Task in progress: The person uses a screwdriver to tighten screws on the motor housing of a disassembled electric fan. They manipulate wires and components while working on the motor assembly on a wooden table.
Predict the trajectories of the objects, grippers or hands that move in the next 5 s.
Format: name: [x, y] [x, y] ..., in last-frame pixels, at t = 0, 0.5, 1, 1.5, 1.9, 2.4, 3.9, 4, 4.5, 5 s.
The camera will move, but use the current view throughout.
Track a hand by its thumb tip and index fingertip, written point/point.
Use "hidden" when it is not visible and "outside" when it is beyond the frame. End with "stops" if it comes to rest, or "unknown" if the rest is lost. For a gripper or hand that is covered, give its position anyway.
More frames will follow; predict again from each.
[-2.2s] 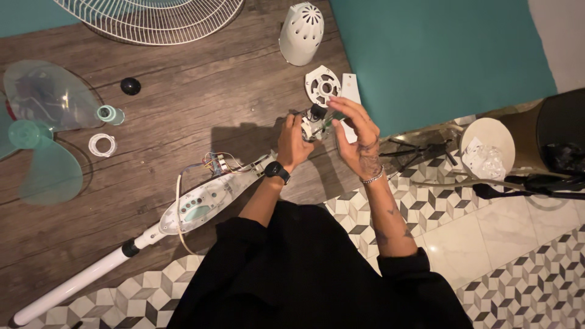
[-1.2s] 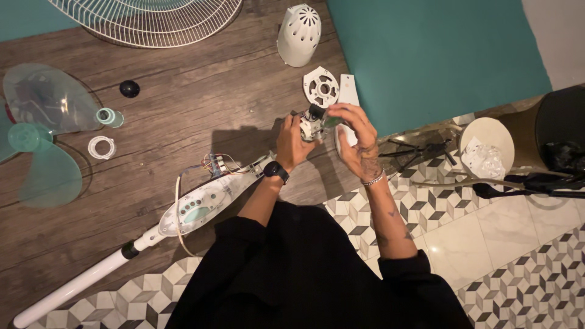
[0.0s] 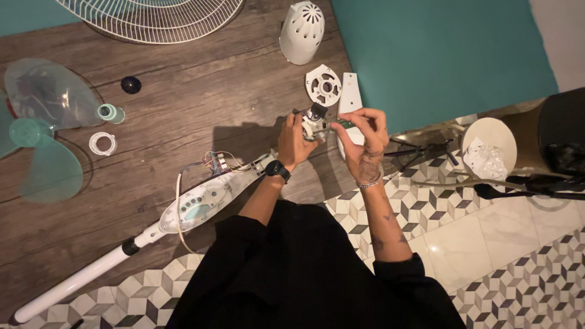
green-handled screwdriver: [340, 126] [338, 125] [340, 119] [342, 116] [342, 122] [349, 130] [354, 137] [352, 136] [357, 133] [357, 132]
right hand: [333, 127]/[341, 113] [330, 127]/[339, 108] [335, 124]/[346, 105] [339, 124]/[347, 102] [338, 127]/[348, 108] [350, 134]/[361, 115] [348, 142]/[360, 124] [345, 139]/[357, 124] [351, 130]/[363, 118] [350, 133]/[362, 115]

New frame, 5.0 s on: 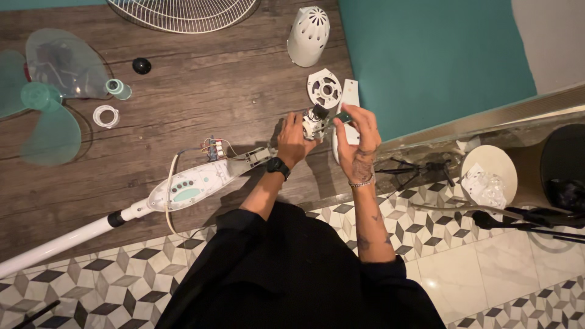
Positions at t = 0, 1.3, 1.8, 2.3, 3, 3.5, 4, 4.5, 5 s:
right hand: [335, 120]/[347, 102] [341, 121]/[353, 103] [341, 121]/[352, 104] [343, 121]/[352, 103] [339, 123]/[353, 108] [342, 124]/[354, 113] [342, 124]/[356, 110] [349, 122]/[365, 107] [343, 124]/[356, 107]

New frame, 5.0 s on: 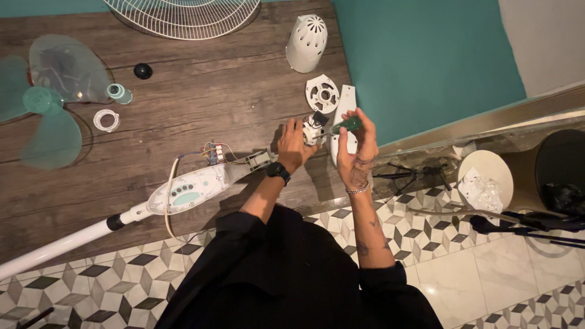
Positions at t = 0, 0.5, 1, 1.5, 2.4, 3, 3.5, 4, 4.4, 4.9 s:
green-handled screwdriver: [344, 126] [342, 128] [343, 128] [341, 130] [345, 134] [336, 129] [335, 128] [334, 127] [335, 125] [331, 123]
fan motor assembly: [314, 129] [315, 132] [314, 131] [313, 132] [314, 142] [318, 147] stops
left hand: [318, 147]/[302, 122] [320, 148]/[303, 122] [319, 149]/[301, 124] [319, 150]/[302, 125] [321, 157]/[307, 131] [324, 158]/[313, 133] [324, 157]/[312, 132] [323, 158]/[310, 131] stops
right hand: [340, 128]/[352, 112] [342, 129]/[355, 111] [340, 130]/[355, 113] [339, 133]/[349, 115] [350, 136]/[377, 124] [334, 131]/[349, 116] [330, 129]/[345, 116] [326, 127]/[346, 116] [334, 125]/[348, 112] [331, 127]/[338, 115]

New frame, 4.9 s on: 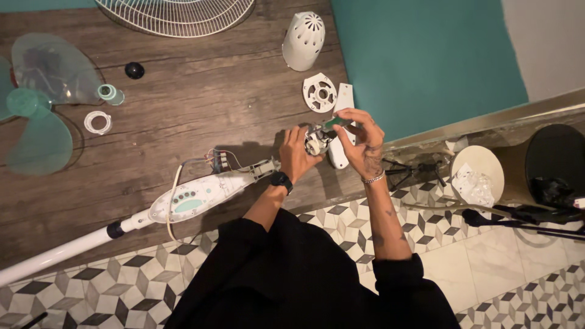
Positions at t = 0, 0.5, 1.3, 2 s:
right hand: [333, 126]/[341, 114] [338, 122]/[347, 106] [334, 122]/[349, 110] [347, 124]/[359, 103]

